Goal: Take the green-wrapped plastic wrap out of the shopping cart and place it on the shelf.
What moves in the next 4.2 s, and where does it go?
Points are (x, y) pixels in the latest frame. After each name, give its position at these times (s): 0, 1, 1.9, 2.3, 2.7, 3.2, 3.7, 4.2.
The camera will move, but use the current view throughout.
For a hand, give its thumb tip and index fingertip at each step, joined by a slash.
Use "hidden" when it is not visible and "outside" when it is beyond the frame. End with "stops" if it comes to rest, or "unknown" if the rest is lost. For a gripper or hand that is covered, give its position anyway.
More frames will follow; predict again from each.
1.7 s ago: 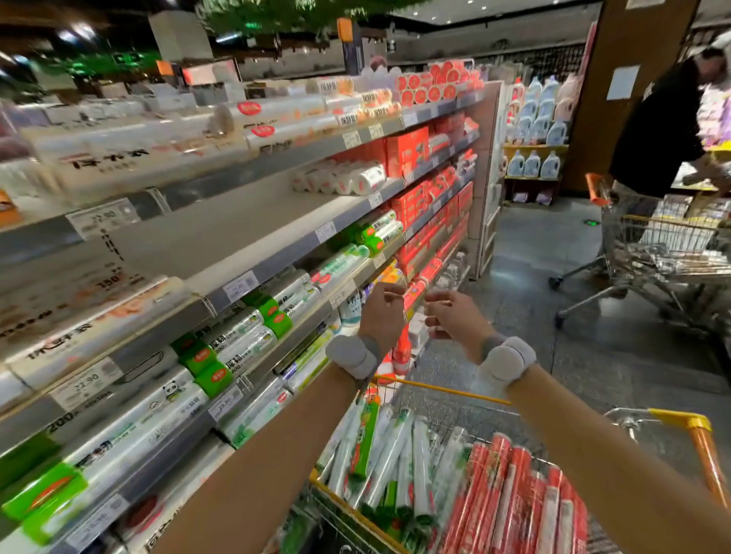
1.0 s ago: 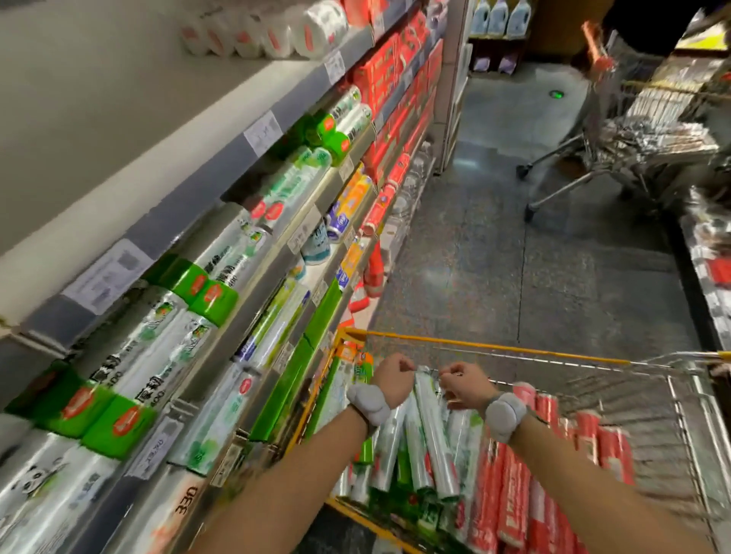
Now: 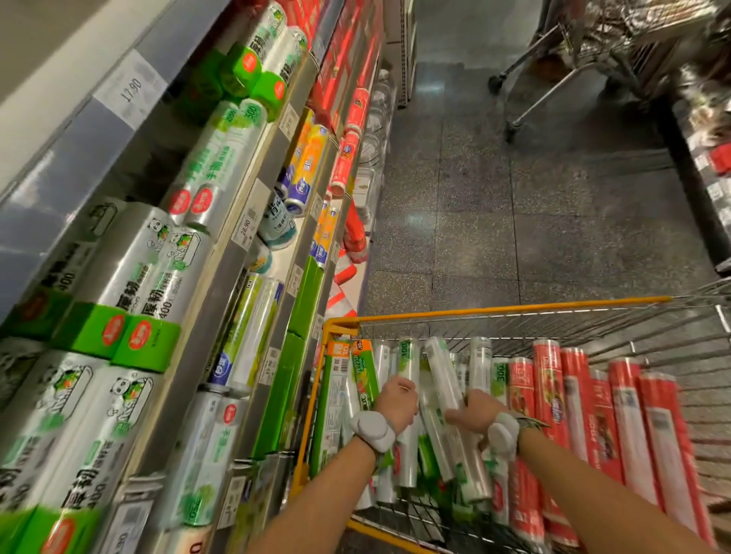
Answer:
white plastic wrap roll with green print: (457, 417) (530, 480) hidden hidden hidden hidden hidden hidden
left hand: (412, 397)/(415, 393) outside unknown
right hand: (442, 413)/(460, 417) (507, 528)/(533, 529) unknown

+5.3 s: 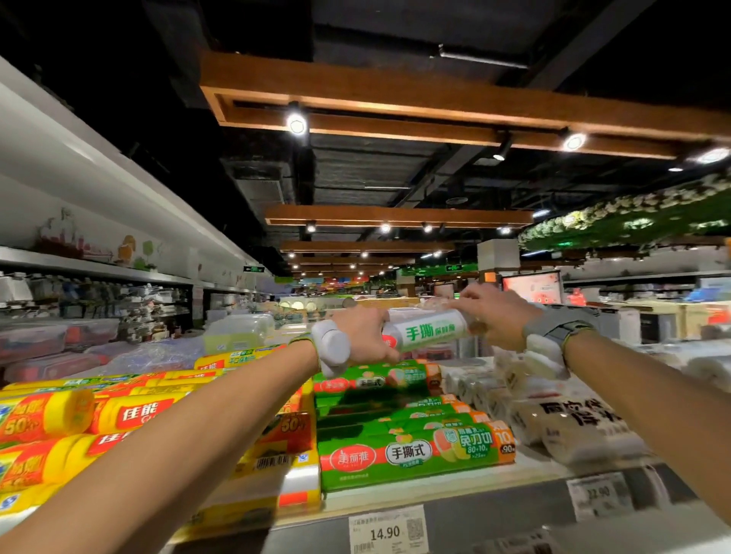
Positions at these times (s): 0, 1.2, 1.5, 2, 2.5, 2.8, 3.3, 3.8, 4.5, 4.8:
green plastic wrap roll with orange end: hidden outside outside outside outside outside outside outside outside (486, 475)

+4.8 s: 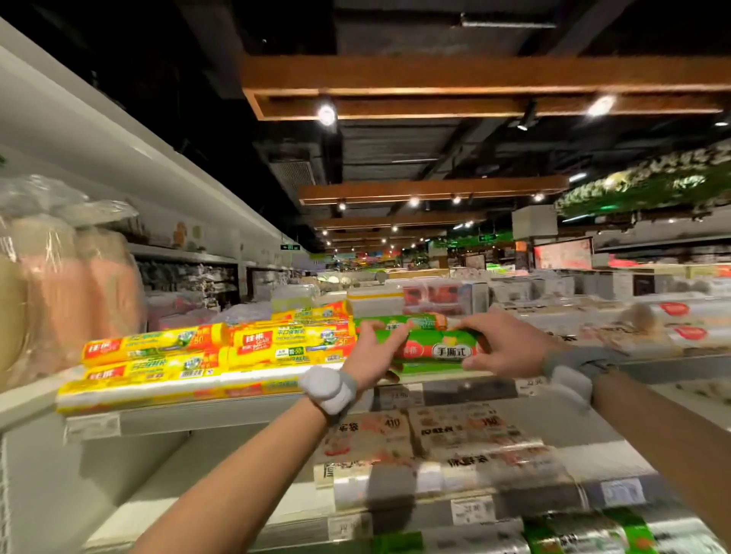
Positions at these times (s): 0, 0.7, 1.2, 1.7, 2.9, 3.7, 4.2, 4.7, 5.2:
green plastic wrap roll with orange end: (440, 348) (408, 325) (396, 331) stops
left hand: (406, 327)/(388, 331) (372, 308)/(372, 305) (375, 329)/(374, 320) (366, 328)/(365, 319) (449, 304)/(454, 307) outside outside outside outside
right hand: (456, 359)/(446, 324) (423, 329)/(411, 308) (403, 336)/(392, 317) (414, 330)/(407, 316) (460, 325)/(457, 312) outside outside outside outside

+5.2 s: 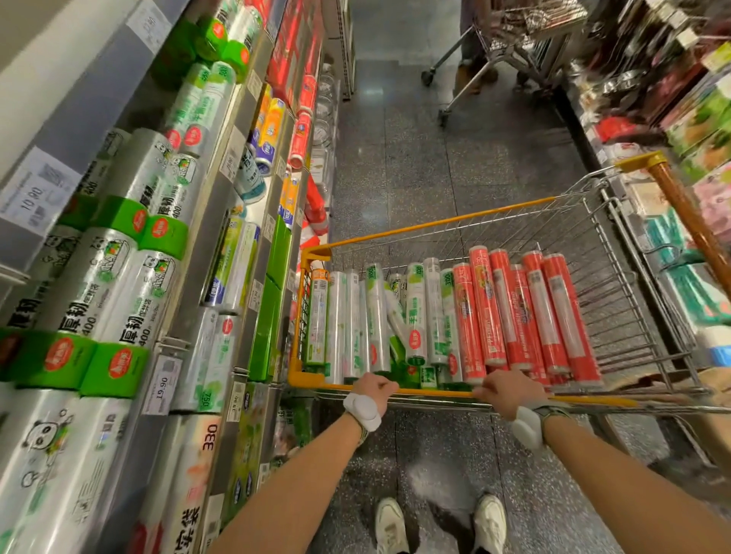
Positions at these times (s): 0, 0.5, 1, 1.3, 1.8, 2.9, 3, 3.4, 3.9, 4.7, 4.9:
green plastic wrap roll with orange end: (318, 316) (317, 311) (316, 311) (317, 310) (318, 310) (307, 293) (270, 298) outside hidden hidden hidden
metal shopping cart with yellow trim: (480, 312) (460, 296) stops
left hand: (396, 382)/(394, 388) (337, 345)/(324, 333) (334, 345)/(318, 320) (329, 335)/(310, 324) (326, 333)/(303, 325) (326, 313)/(274, 291) (297, 323)/(234, 297) outside unknown
right hand: (472, 388)/(487, 400) (453, 355)/(463, 365) (411, 330)/(411, 339) (392, 311)/(393, 319) (380, 287)/(383, 294) (320, 273)/(291, 266) (293, 276)/(258, 269) outside unknown

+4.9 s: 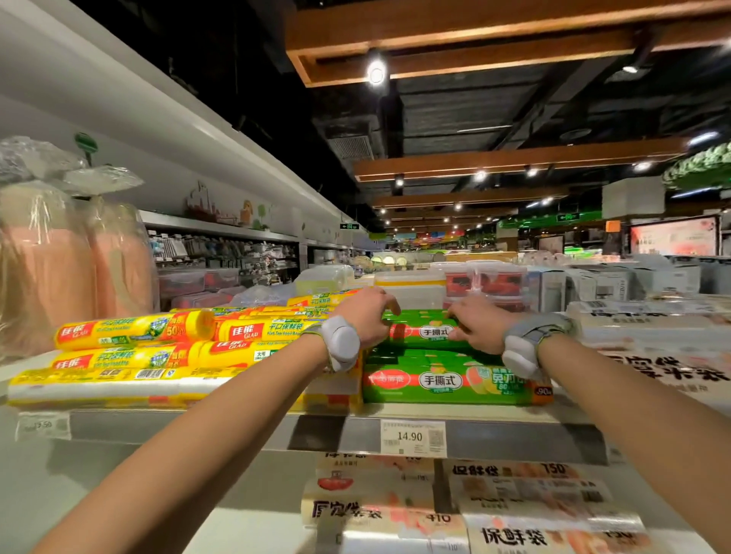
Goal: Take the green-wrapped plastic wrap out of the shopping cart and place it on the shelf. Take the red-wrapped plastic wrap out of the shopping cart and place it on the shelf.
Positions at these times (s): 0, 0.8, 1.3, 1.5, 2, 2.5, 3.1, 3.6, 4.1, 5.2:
left hand: (385, 326)/(396, 313) (388, 330)/(398, 316) (424, 290)/(433, 284) (467, 304)/(480, 297) outside unknown
right hand: (444, 332)/(444, 314) (434, 335)/(428, 315) (446, 301)/(445, 288) (487, 312)/(485, 299) outside unknown

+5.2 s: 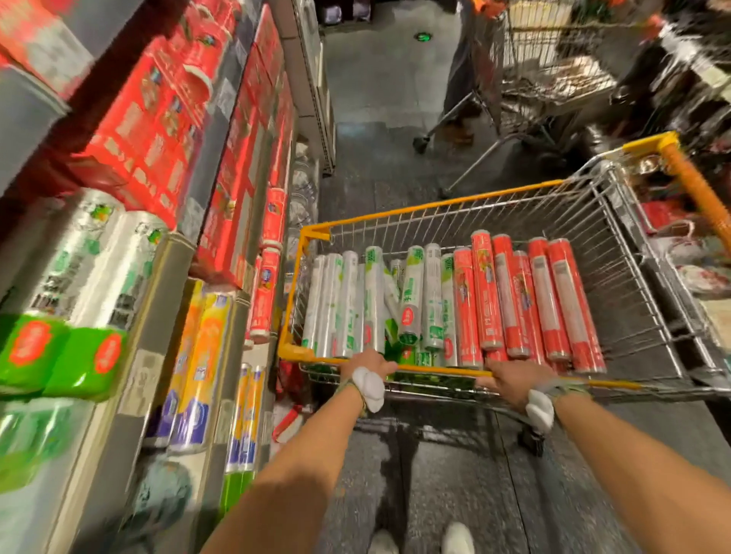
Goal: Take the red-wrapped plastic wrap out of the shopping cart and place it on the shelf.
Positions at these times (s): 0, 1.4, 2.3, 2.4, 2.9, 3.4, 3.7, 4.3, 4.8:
white plastic wrap roll with green print: (411, 295) (411, 295) (405, 107) (403, 89) outside outside outside outside (405, 99)
metal shopping cart with yellow trim: (480, 295) (453, 128) stops
left hand: (398, 362)/(378, 368) (412, 164)/(397, 173) (394, 130)/(380, 123) (389, 105)/(371, 108) outside outside outside outside (411, 100)/(387, 103)
right hand: (474, 377)/(483, 370) (431, 157)/(430, 165) (404, 96)/(405, 114) (404, 77)/(402, 87) outside outside outside outside (447, 92)/(445, 101)

